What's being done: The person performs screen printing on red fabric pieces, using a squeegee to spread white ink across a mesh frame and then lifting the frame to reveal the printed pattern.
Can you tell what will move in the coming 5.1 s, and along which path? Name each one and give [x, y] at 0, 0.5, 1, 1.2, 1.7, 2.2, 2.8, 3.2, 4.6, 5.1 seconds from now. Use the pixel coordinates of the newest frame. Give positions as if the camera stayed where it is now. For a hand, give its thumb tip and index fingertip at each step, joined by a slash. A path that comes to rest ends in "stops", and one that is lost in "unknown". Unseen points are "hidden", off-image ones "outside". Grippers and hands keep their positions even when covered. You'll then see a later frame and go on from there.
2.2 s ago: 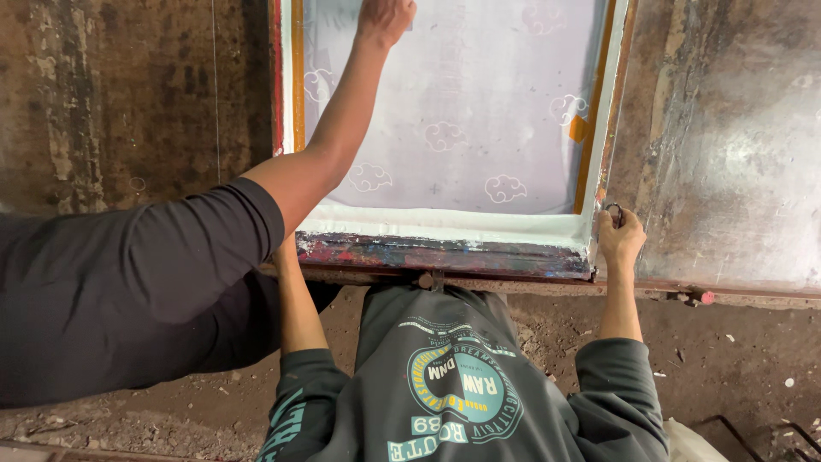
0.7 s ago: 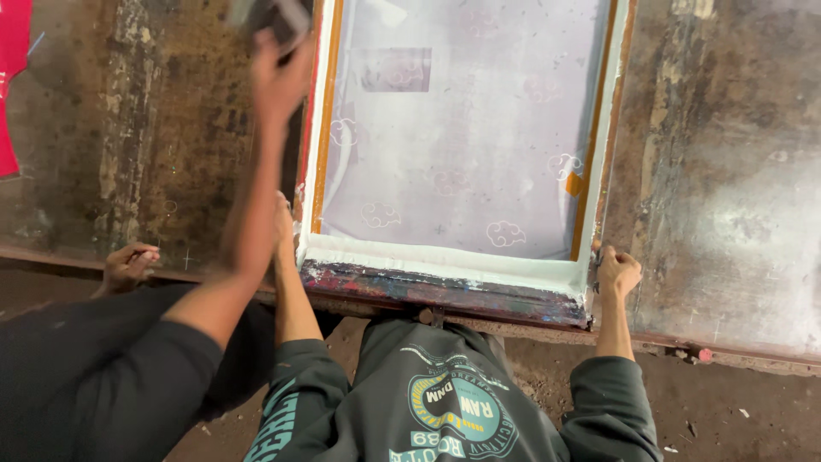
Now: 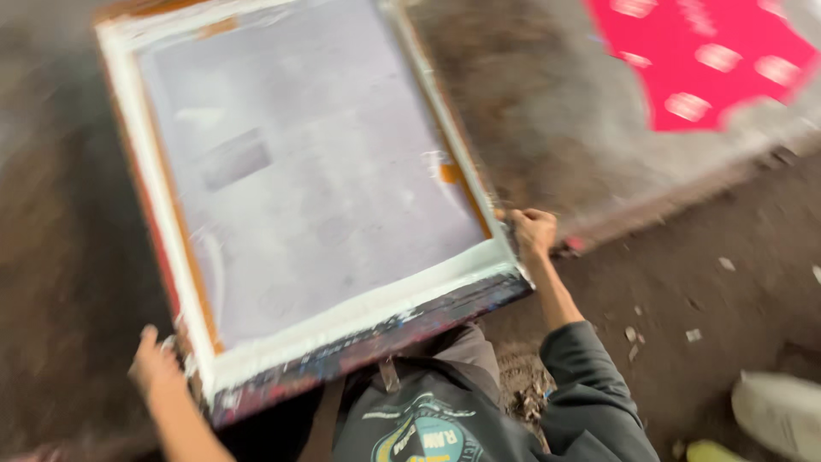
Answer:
mesh screen printing frame: [314, 186] [292, 192] [328, 225] [370, 223] [371, 259] [363, 231] [358, 203] stops
long paint-stained squeegee: [375, 344] [372, 356] [389, 340] [423, 312] [395, 346] [393, 342] [385, 320] [382, 319] [264, 20] [280, 65]
left hand: [149, 323]/[160, 342] [152, 330]/[162, 354] [148, 327]/[162, 350] [170, 320]/[185, 347] [144, 341]/[158, 370] [169, 341]/[170, 351] [244, 397]/[230, 378] [248, 371]/[230, 372] [139, 52]/[125, 42] [151, 81]/[128, 77]
right hand: [515, 214]/[516, 219] [510, 214]/[511, 218] [520, 205]/[528, 219] [545, 180]/[544, 191] [518, 217]/[525, 221] [513, 229]/[524, 217] [514, 281]/[498, 270] [499, 260]/[495, 258] outside [388, 7]/[392, 9]

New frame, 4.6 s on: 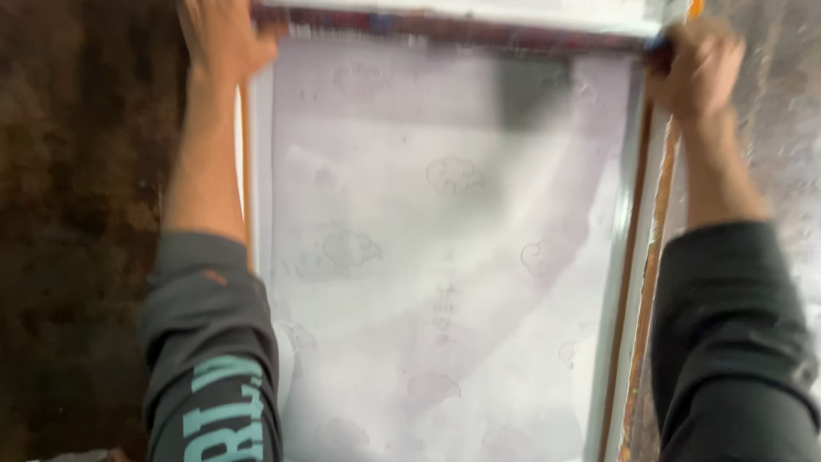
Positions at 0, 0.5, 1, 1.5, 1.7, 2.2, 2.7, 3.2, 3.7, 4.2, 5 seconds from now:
mesh screen printing frame: [443, 244] [443, 244] [443, 244] [443, 244] [443, 244] [443, 244] [443, 244] [443, 244] [443, 244] [435, 223] [377, 216]
long paint-stained squeegee: [462, 32] [454, 119] [480, 23] [452, 127] [446, 184] [440, 318] [436, 439] [431, 460] outside outside outside
left hand: [272, 37]/[258, 23] [278, 110]/[248, 100] unknown
right hand: [672, 68]/[672, 62] [662, 133]/[664, 136] [671, 44]/[673, 39] [660, 151]/[647, 148] [645, 213]/[634, 204] [622, 359]/[613, 347] outside outside outside [640, 459]/[645, 459] outside

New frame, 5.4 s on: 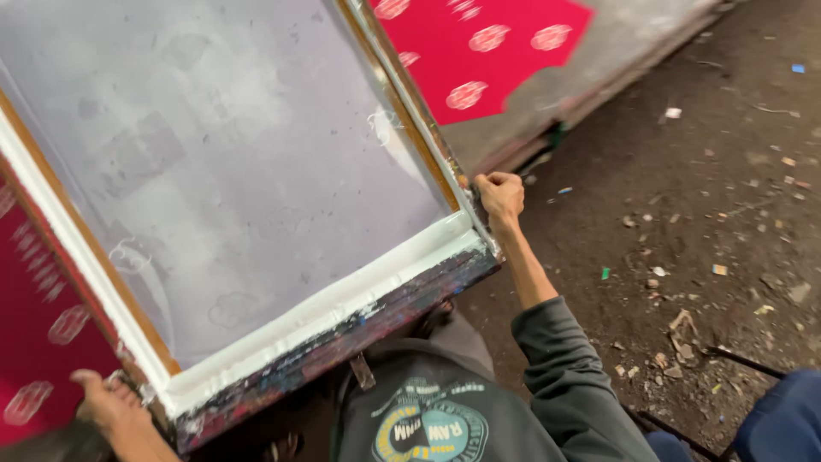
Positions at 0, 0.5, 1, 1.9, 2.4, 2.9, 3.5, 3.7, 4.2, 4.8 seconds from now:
mesh screen printing frame: [218, 167] [242, 182] [300, 201] [317, 207] [293, 158] stops
long paint-stained squeegee: [341, 344] [335, 352] [328, 351] [346, 349] [345, 348] [326, 322] [320, 305] [272, 226] outside [164, 26]
left hand: [62, 368]/[102, 389] [49, 385]/[82, 388] [37, 406]/[55, 403] [102, 384]/[129, 383] [227, 443]/[202, 431] [205, 400]/[171, 394] [198, 383]/[168, 389] [146, 298]/[113, 307] [20, 48]/outside [12, 75]/outside
right hand: [478, 180]/[480, 187] [477, 176]/[481, 186] [497, 140]/[504, 171] [476, 198]/[494, 188] [490, 284]/[473, 265] [459, 258]/[449, 247] [451, 229]/[444, 223] [406, 156]/[400, 149] outside outside

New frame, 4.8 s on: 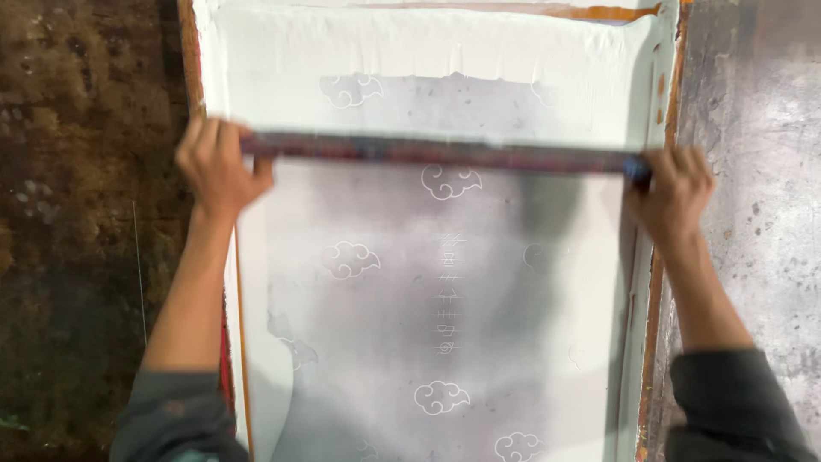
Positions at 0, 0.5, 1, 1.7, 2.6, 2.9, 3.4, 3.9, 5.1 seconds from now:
long paint-stained squeegee: [443, 153] outside [445, 57] [438, 248] outside outside outside outside outside
right hand: [646, 153]/[644, 164] outside [665, 64]/[656, 75] [632, 260]/[623, 257] outside outside outside outside [499, 376]/[487, 329]

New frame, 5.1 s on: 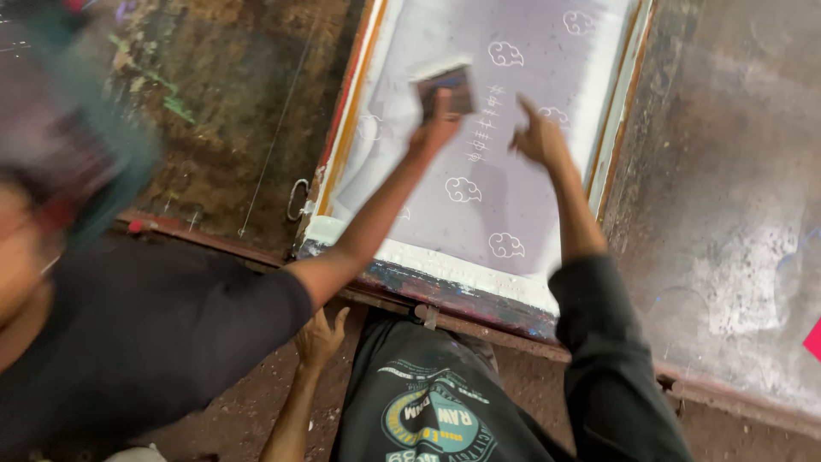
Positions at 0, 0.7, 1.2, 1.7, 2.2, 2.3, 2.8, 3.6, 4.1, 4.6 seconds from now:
left hand: [348, 309]/[318, 288] [396, 378]/[387, 378] [431, 370]/[421, 374] [417, 390]/[406, 392] [416, 378]/[407, 381] [416, 374]/[409, 379] [401, 380]/[394, 385] [404, 371]/[399, 377] [405, 373]/[399, 380] [400, 359]/[394, 364]
right hand: [521, 132]/[522, 94] [682, 365]/[676, 368] outside [625, 426]/[618, 422] [614, 398]/[607, 396] [610, 399]/[603, 397] [598, 397]/[593, 398] [597, 384]/[592, 387] stops

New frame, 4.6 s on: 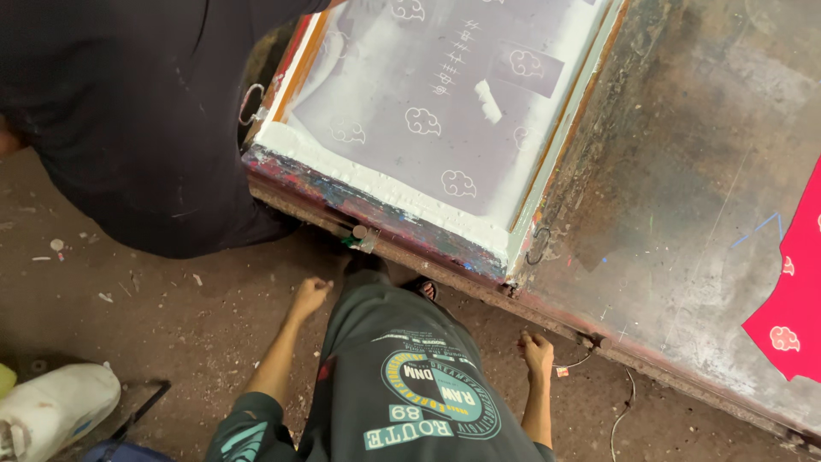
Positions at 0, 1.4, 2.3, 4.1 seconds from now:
left hand: [335, 279]/[330, 285] [381, 204]/[374, 214] [468, 247]/[439, 258] [440, 173]/[440, 187]
right hand: [523, 325]/[519, 329] [530, 277]/[529, 282] [533, 308]/[532, 311] [578, 262]/[576, 262]

